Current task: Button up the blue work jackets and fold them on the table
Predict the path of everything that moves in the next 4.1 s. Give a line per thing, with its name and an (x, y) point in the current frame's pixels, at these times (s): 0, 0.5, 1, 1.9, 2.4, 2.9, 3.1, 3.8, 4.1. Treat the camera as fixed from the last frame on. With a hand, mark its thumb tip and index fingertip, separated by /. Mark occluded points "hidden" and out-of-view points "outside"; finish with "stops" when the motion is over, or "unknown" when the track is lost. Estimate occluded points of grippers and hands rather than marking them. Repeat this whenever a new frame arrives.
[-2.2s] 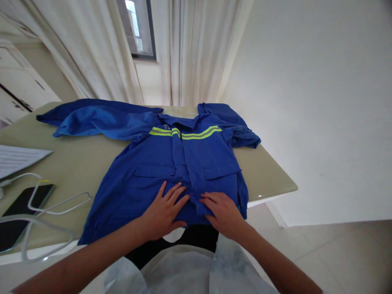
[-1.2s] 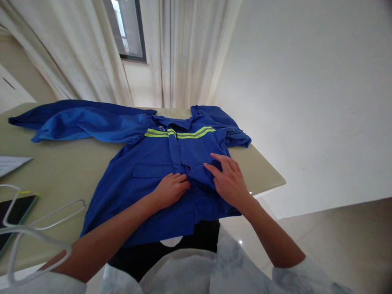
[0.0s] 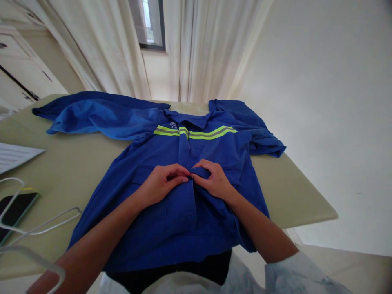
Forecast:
right hand: (192, 174)/(191, 172) (192, 178)/(189, 175) (191, 176)/(187, 177) (191, 183)/(190, 180) (194, 177)/(192, 172) (193, 184)/(190, 179) (193, 181)/(194, 180) (192, 183)/(195, 183) (189, 183)/(190, 177)

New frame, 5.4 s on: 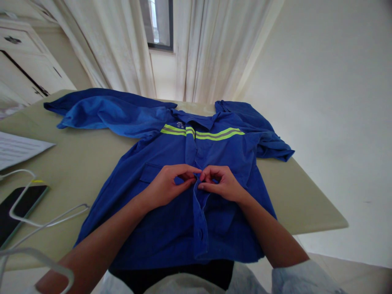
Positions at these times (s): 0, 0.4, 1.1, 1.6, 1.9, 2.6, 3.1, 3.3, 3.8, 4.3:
left hand: (195, 181)/(202, 175) (196, 184)/(202, 179) (198, 180)/(200, 182) (199, 187)/(191, 177) (197, 189)/(189, 178) (200, 187)/(193, 178) (194, 178)/(196, 177) (196, 175)/(198, 170) (198, 168)/(199, 166) (198, 168)/(198, 167)
right hand: (198, 189)/(201, 182) (201, 181)/(199, 181) (197, 187)/(201, 183) (198, 186)/(198, 183) (199, 189)/(197, 189) (198, 190)/(196, 177) (199, 181)/(199, 165) (202, 177)/(202, 171) (207, 172)/(204, 167) (202, 169)/(202, 167)

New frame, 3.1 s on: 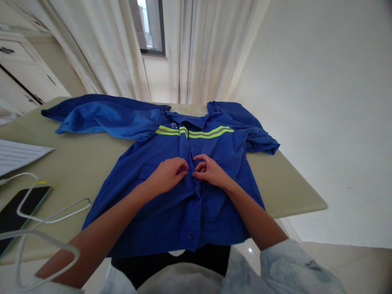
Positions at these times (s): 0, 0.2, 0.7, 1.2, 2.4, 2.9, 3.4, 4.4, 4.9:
left hand: (187, 172)/(190, 171) (191, 170)/(192, 165) (191, 163)/(192, 162) (191, 163)/(192, 163) (196, 162)/(195, 164) (192, 160)/(193, 162) (194, 159)/(191, 162) (191, 152)/(192, 147) (191, 150)/(193, 149)
right hand: (192, 175)/(192, 161) (196, 171)/(195, 166) (199, 166)/(196, 162) (195, 163)/(195, 162) (195, 163)/(194, 163) (195, 162)/(194, 161) (197, 163)/(192, 164) (198, 151)/(195, 144) (195, 153)/(197, 151)

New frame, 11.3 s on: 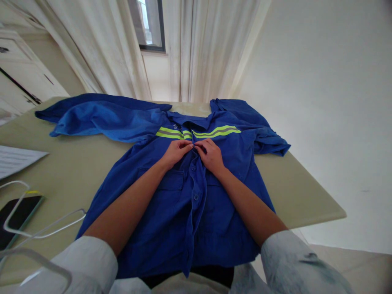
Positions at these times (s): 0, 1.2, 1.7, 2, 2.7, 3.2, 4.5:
left hand: (196, 146)/(194, 146) (194, 148)/(193, 146) (196, 147)/(193, 147) (195, 145)/(191, 148) (201, 158)/(203, 161) (194, 151)/(194, 147) (138, 250)/(169, 237)
right hand: (196, 147)/(193, 145) (196, 148)/(192, 149) (196, 149)/(192, 148) (195, 150)/(191, 153) (198, 143)/(199, 143) (204, 141)/(202, 141) (218, 248)/(207, 209)

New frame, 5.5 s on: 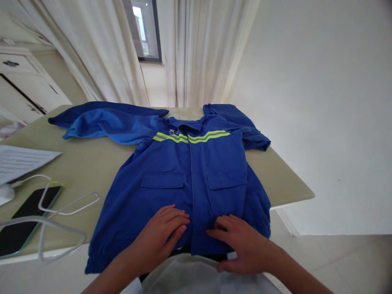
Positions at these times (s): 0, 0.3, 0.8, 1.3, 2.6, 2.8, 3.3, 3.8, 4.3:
blue work jacket with yellow reflective stripe: (192, 174) (191, 175) (190, 173) hidden (192, 176) (193, 176) (193, 175) (190, 173) (179, 170)
left hand: (182, 227)/(194, 213) (198, 239)/(202, 207) (134, 135)/(139, 136) unknown
right hand: (220, 269)/(206, 235) (205, 189)/(201, 170) (177, 155)/(184, 143) (179, 152)/(184, 141) (235, 126)/(222, 130) (224, 139)/(222, 133) (223, 132)/(226, 121) (221, 132)/(222, 122) (208, 126)/(211, 119)

